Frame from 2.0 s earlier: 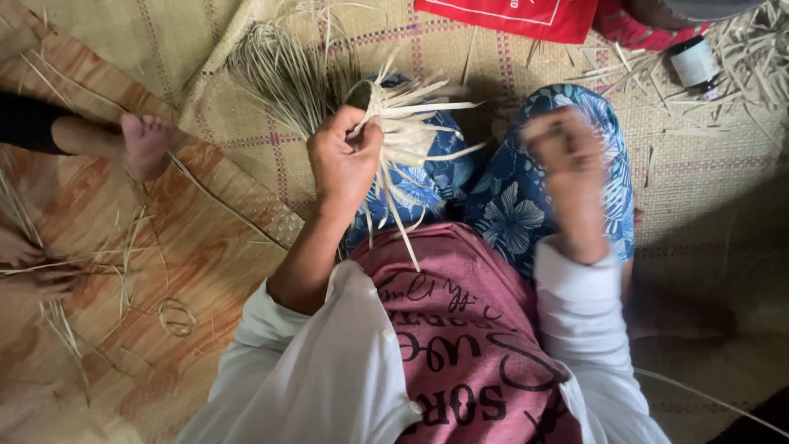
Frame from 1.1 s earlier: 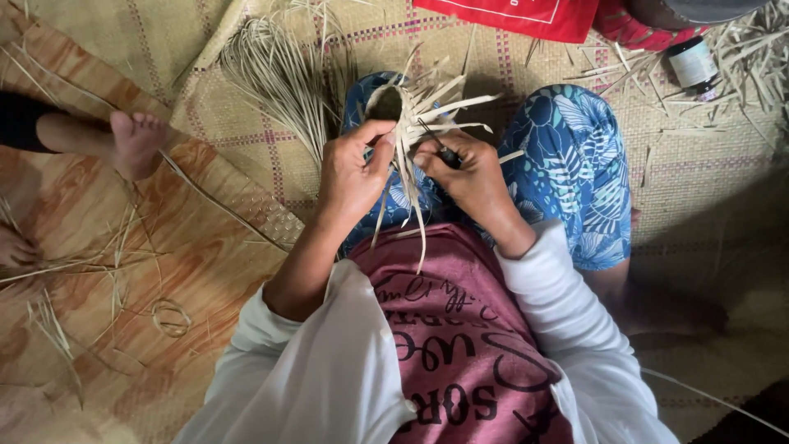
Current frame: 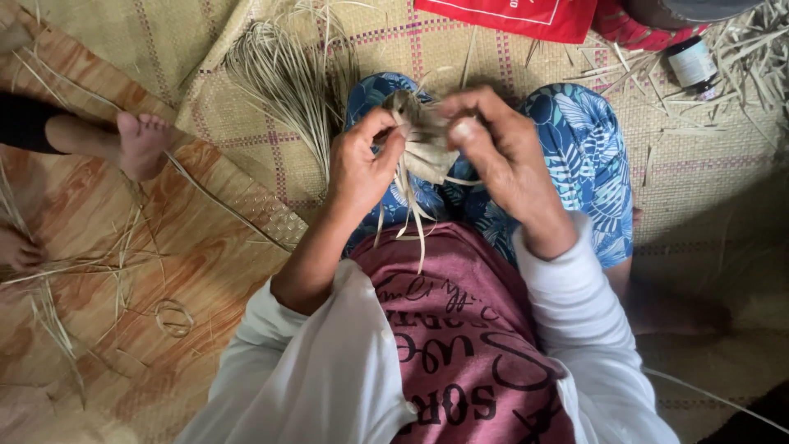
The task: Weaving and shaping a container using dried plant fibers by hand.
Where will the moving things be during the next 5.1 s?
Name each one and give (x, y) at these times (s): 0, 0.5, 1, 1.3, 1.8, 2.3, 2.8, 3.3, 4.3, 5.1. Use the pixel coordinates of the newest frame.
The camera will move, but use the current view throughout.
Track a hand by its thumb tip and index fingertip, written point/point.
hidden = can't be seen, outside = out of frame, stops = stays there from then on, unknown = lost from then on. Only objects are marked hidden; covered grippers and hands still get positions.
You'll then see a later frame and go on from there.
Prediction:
small black-handled weaving tool: hidden hidden hidden (459, 152) (449, 146) (451, 143) (450, 145) (443, 146) stops
left hand: (404, 129)/(408, 131) (395, 129)/(398, 121) (400, 134)/(404, 128) (398, 130)/(406, 126) (397, 130)/(405, 126) (399, 132)/(406, 133) (403, 132)/(408, 135) (397, 140)/(398, 131) (351, 116)/(344, 90) (392, 175)/(391, 170)
right hand: (453, 124)/(437, 112) (442, 144)/(454, 149) (442, 144)/(455, 154) (441, 140)/(448, 150) (439, 149)/(441, 148) (446, 149)/(447, 146) (438, 152)/(441, 145) stops

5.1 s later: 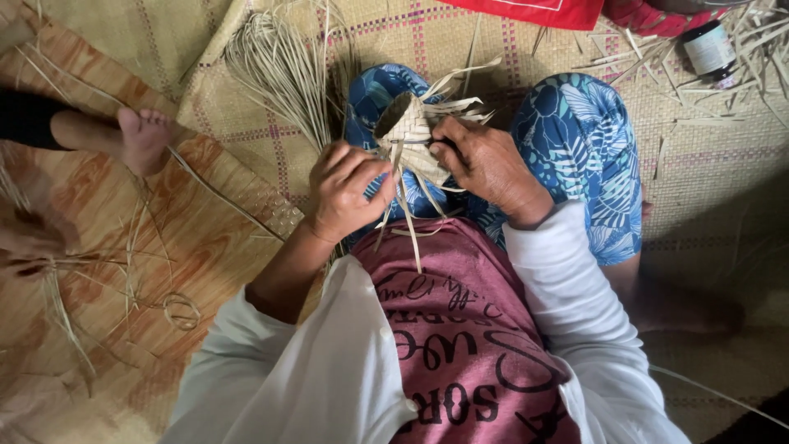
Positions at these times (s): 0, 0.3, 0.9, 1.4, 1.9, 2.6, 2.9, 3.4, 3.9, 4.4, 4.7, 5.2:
small black-handled weaving tool: (441, 142) (442, 142) (439, 141) (441, 140) (442, 143) (441, 145) (443, 145) (444, 146) (446, 140) (451, 124) stops
left hand: (390, 170)/(389, 166) (385, 143)/(411, 132) (337, 107)/(342, 108) (377, 140)/(367, 128) (388, 140)/(376, 134) (377, 137)/(366, 134) (384, 135)/(370, 133) (388, 134)/(373, 131) (386, 131)/(370, 125) (390, 108)/(376, 95) stops
right hand: (436, 148)/(439, 140) (437, 148)/(439, 141) (434, 147)/(435, 137) (435, 148)/(436, 134) (433, 151)/(436, 136) (432, 149)/(434, 140) (432, 151)/(434, 142) (433, 151)/(433, 143) (436, 145)/(435, 140) (439, 124)/(436, 127) stops

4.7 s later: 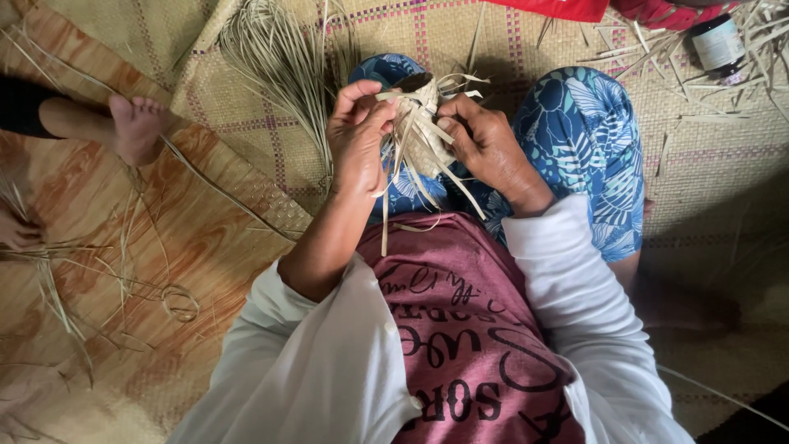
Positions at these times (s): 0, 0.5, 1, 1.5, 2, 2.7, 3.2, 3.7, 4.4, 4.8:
small woven fiber basket: (422, 125) (422, 123) (423, 121) (423, 122) (424, 123) (427, 126) (433, 130) (432, 135) (439, 137) (440, 133)
small black-handled weaving tool: (454, 121) (453, 121) (453, 120) (453, 121) (453, 122) (460, 127) (467, 131) (471, 134) (484, 138) (482, 135)
left hand: (392, 103)/(376, 89) (391, 103)/(375, 89) (392, 107)/(377, 90) (393, 106)/(380, 87) (406, 107)/(389, 78) (405, 116)/(399, 106) (411, 123)/(406, 108) (413, 123)/(402, 117) (426, 117)/(415, 116) (410, 114)/(405, 110)
right hand: (445, 126)/(441, 124) (444, 127)/(439, 125) (443, 126)/(443, 126) (444, 128)/(444, 128) (442, 129)/(445, 121) (444, 133)/(452, 133) (453, 136)/(456, 133) (458, 140)/(462, 137) (470, 144)/(474, 141) (469, 144)/(473, 142)

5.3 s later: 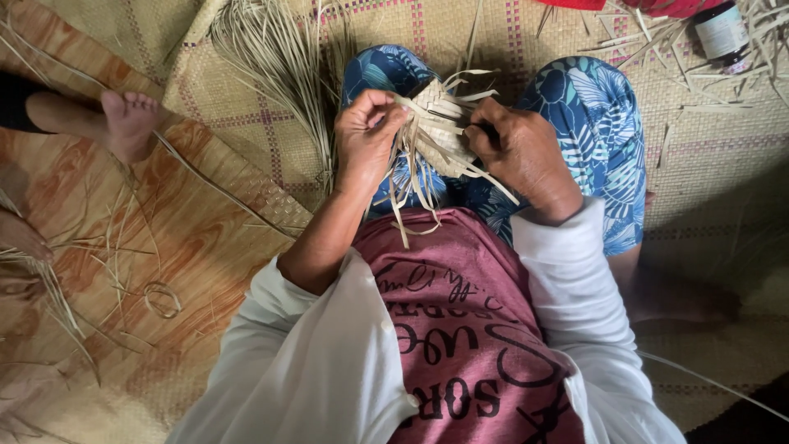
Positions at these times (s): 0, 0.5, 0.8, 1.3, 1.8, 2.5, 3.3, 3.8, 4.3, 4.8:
small woven fiber basket: (438, 127) (437, 129) (425, 133) (422, 128) (425, 130) (427, 130) (428, 123) (418, 129) (414, 130) (409, 130)
small black-handled weaving tool: (483, 130) (479, 132) (459, 131) (458, 125) (456, 124) (458, 120) (466, 116) (441, 130) (431, 133) (427, 134)
left hand: (408, 106)/(403, 105) (412, 111)/(405, 108) (389, 95)/(383, 90) (391, 113)/(377, 93) (402, 113)/(389, 98) (399, 105)/(388, 102) (401, 107)/(390, 95) (372, 109)/(379, 107) (373, 119)/(380, 104) (358, 120)/(371, 108)
right hand: (474, 133)/(476, 128) (470, 137)/(471, 131) (449, 137)/(447, 130) (450, 130)/(444, 134) (445, 128)/(444, 129) (448, 121)/(445, 129) (450, 117)/(450, 120) (435, 136)/(439, 125) (430, 139)/(432, 129) (425, 142)/(431, 134)

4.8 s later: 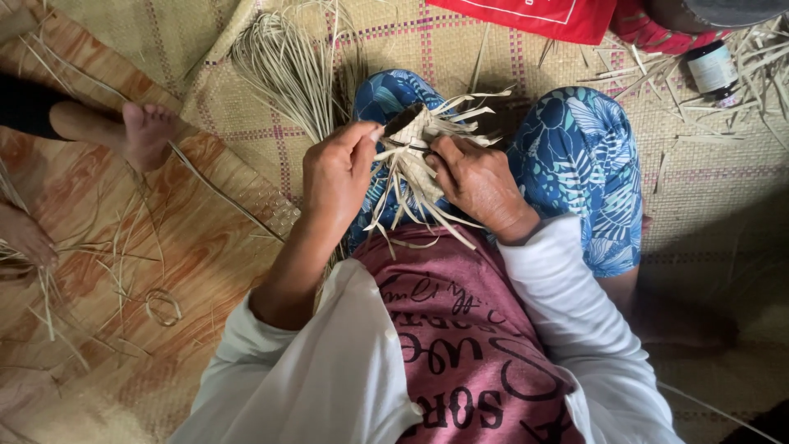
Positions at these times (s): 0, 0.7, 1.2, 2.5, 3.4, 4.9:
small black-handled weaving tool: (432, 152) (440, 155) (440, 157) (437, 158) (467, 157) (475, 153)
left hand: (368, 137)/(380, 126) (391, 155)/(392, 146) (395, 158)/(396, 150) (401, 146)/(403, 142) (393, 137)/(399, 130) (383, 140)/(387, 131)
right hand: (430, 159)/(436, 152) (438, 158)/(437, 152) (436, 163)/(435, 156) (436, 161)/(435, 154) (453, 151)/(460, 153) (469, 154)/(468, 149)

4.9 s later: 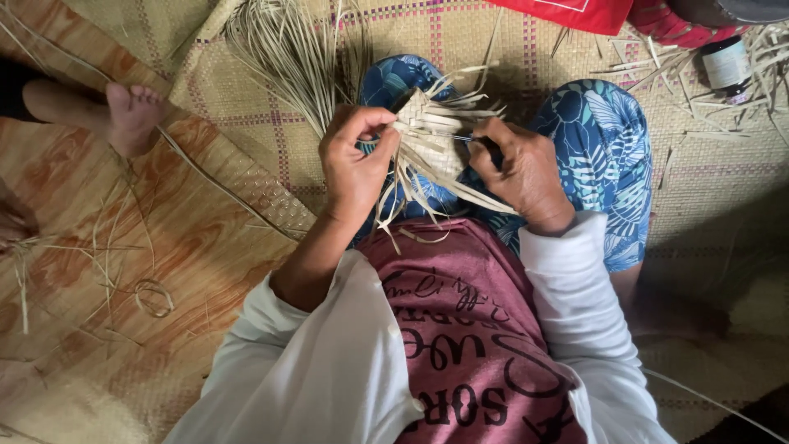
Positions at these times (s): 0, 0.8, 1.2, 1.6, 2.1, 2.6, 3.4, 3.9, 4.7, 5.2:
small woven fiber basket: (430, 133) (426, 135) (428, 132) (430, 135) (434, 134) (449, 122) (433, 133) (443, 135) (425, 138) (410, 142)
small black-handled weaving tool: (483, 144) (451, 139) (457, 131) (486, 137) (495, 136) (561, 152) (467, 159) (480, 148) (493, 162) hidden
left hand: (388, 128)/(393, 119) (410, 125)/(409, 118) (412, 133)/(405, 107) (403, 136)/(404, 112) (412, 131)/(406, 135) (430, 102)/(444, 116) (431, 95)/(445, 92) (452, 117)/(460, 109) (432, 125)/(445, 122) (392, 124)/(409, 124)
right hand: (477, 144)/(476, 139) (432, 138)/(434, 142) (447, 134)/(454, 125) (478, 142)/(484, 129) (484, 136)/(484, 131) (530, 128)/(520, 133) (441, 159)/(442, 164) (456, 145)/(463, 149) (463, 169)/(461, 170) (470, 143)/(462, 141)

